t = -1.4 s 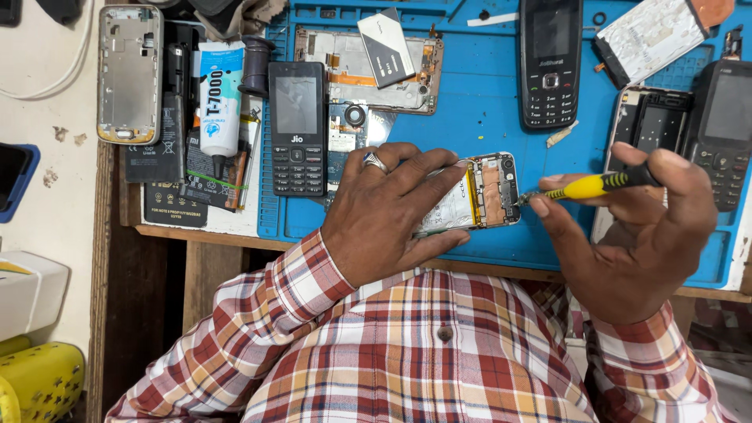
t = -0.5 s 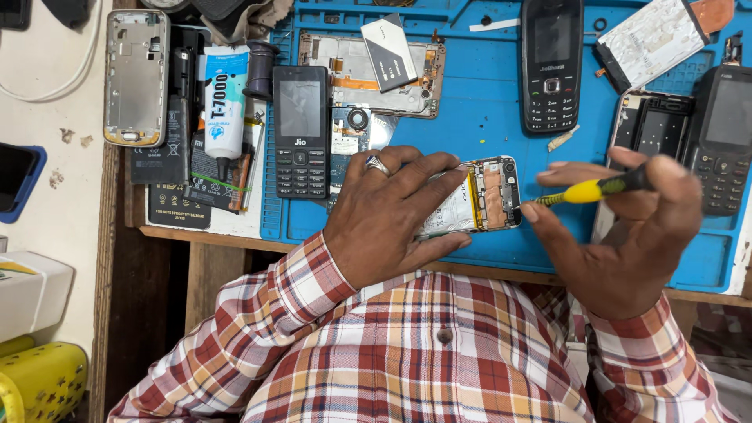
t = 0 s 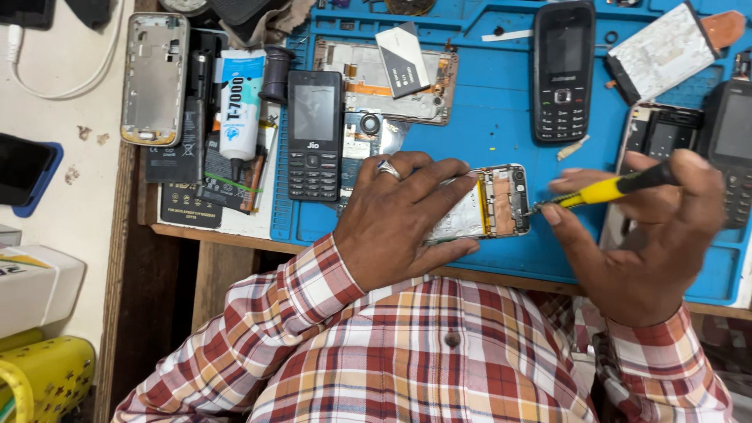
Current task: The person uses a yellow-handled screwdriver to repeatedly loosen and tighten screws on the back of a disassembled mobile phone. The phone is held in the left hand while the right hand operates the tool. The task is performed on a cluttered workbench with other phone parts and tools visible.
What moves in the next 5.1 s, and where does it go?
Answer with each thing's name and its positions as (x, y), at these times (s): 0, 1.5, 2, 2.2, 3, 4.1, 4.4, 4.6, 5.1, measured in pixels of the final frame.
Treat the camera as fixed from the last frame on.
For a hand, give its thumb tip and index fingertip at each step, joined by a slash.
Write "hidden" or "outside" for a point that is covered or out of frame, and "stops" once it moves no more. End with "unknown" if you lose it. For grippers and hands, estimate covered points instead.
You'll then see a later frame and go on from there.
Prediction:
yellow and black screwdriver: (602, 192) (597, 209) (602, 197) (608, 197) (592, 202) (586, 206) (601, 197) (584, 204) (658, 187)
left hand: (473, 249)/(470, 178) (464, 224)/(448, 136) (454, 207)/(460, 171) (461, 218)/(462, 182) stops
right hand: (555, 205)/(668, 162) (555, 220)/(657, 183) (557, 214)/(664, 169) (554, 212)/(677, 171) (553, 215)/(652, 166) (551, 215)/(654, 168) (554, 211)/(678, 168) (548, 217)/(637, 169) (597, 209)/(744, 175)

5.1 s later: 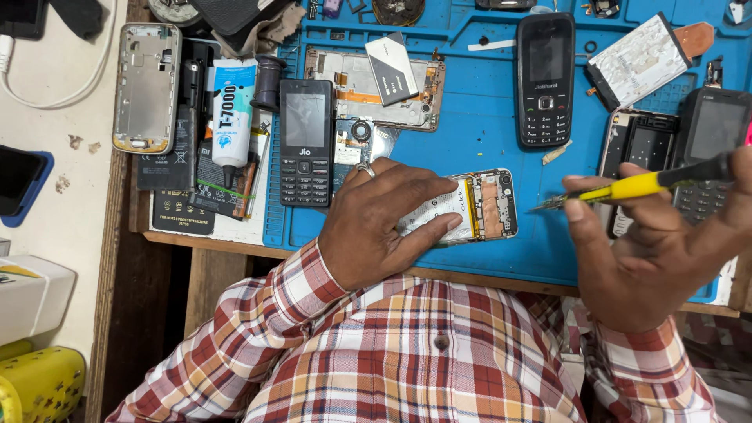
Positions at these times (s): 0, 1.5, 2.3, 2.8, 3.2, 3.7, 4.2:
yellow and black screwdriver: (635, 187) (566, 209) (591, 197) (583, 198) (567, 220) (644, 196) (615, 199)
right hand: (579, 209)/(711, 173) (539, 220)/(629, 182) (552, 224)/(639, 167) (544, 224)/(622, 164) (528, 235)/(621, 195) (575, 221)/(659, 196) (566, 223)/(672, 179)

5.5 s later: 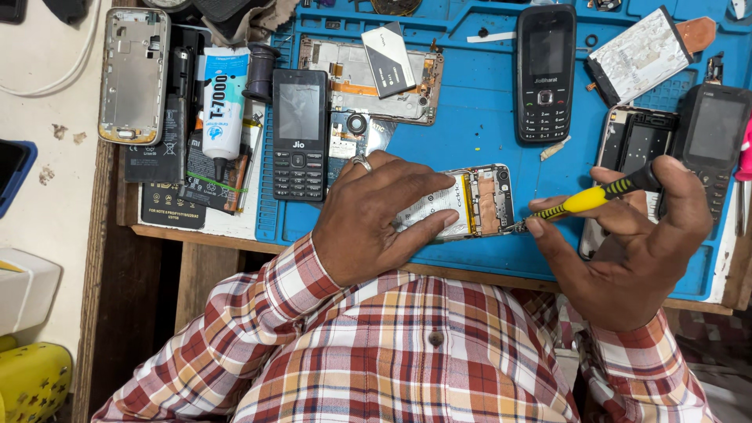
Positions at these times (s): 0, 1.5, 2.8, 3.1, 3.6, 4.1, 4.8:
yellow and black screwdriver: (585, 200) (567, 220) (582, 212) (581, 211) (557, 232) stops
right hand: (540, 224)/(569, 198) (528, 235)/(618, 195) (541, 228)/(632, 181) (540, 224)/(613, 181) (516, 242)/(605, 207) (528, 244)/(592, 204) (522, 236)/(605, 200)

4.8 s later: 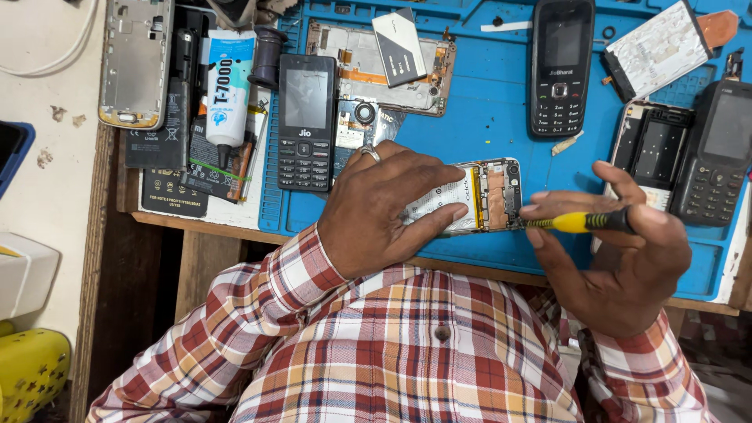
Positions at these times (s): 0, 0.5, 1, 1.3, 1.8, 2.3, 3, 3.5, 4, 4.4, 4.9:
yellow and black screwdriver: (572, 222) (581, 211) (578, 213) (578, 211) (582, 208) (588, 202) (606, 202) (595, 204) (575, 220) (581, 214) (581, 213)
right hand: (532, 230)/(627, 194) (537, 226)/(624, 182) (533, 227)/(632, 184) (531, 231)/(635, 183) (534, 225)/(639, 183) (545, 218)/(653, 176) (560, 222)/(674, 176) (554, 224)/(665, 179) (531, 230)/(637, 196) (537, 227)/(641, 181) (536, 224)/(639, 190)

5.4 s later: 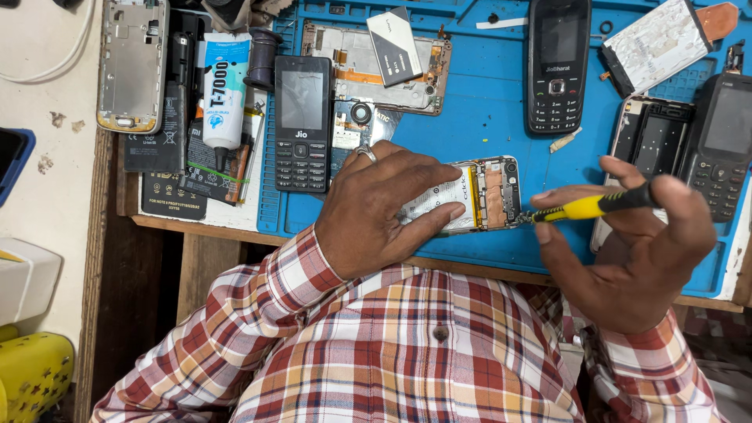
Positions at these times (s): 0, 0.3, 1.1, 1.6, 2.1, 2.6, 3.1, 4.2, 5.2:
yellow and black screwdriver: (584, 208) (591, 207) (620, 200) (627, 206) (695, 201) (707, 196) (700, 195) stops
opened smartphone with silver battery and copper shield: (454, 197) (454, 199) (453, 198) (454, 199) (461, 202) (461, 202) (457, 219) stops
left hand: (454, 214)/(452, 176) (455, 212)/(452, 176) (484, 273)/(483, 237) (480, 263)/(474, 245) (503, 158)/(507, 150) (502, 179)/(484, 159) (493, 243)/(481, 195) (461, 135)/(488, 118) (501, 164)/(526, 154)
right hand: (540, 226)/(644, 180) (548, 220)/(659, 185) (572, 227)/(704, 187) (575, 225)/(626, 206) (638, 204)/(647, 211) (650, 205)/(668, 207) (650, 209)/(663, 204) (655, 207)/(679, 194) (650, 205)/(672, 197)

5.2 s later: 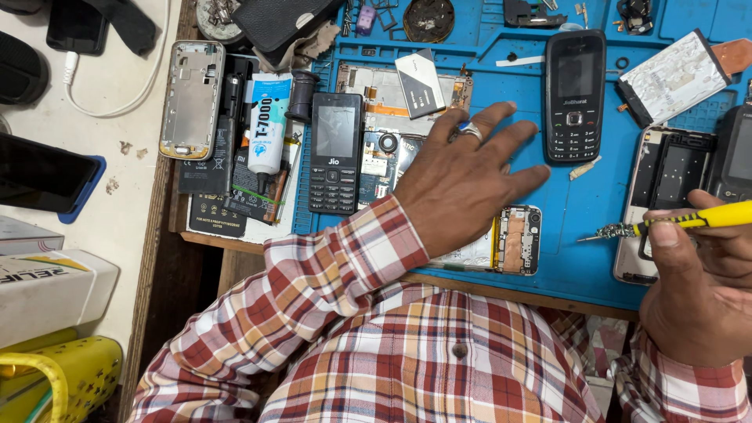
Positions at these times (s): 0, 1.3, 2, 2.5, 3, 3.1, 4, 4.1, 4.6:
yellow and black screwdriver: (712, 219) (643, 216) (617, 221) (603, 228) (604, 224) (605, 222) (602, 227) (608, 220) (592, 230)
opened smartphone with silver battery and copper shield: (470, 236) (459, 219) (467, 220) stops
left hand: (507, 184)/(533, 175) (471, 261)/(476, 202) (474, 261)/(474, 206) stops
right hand: (660, 226)/(684, 218) (601, 235)/(710, 212) (587, 236)/(670, 206) (576, 237)/(673, 214) (556, 223)/(676, 198) (562, 228)/(637, 206) (563, 234)/(670, 214) (570, 230)/(679, 205) (559, 240)/(640, 214)

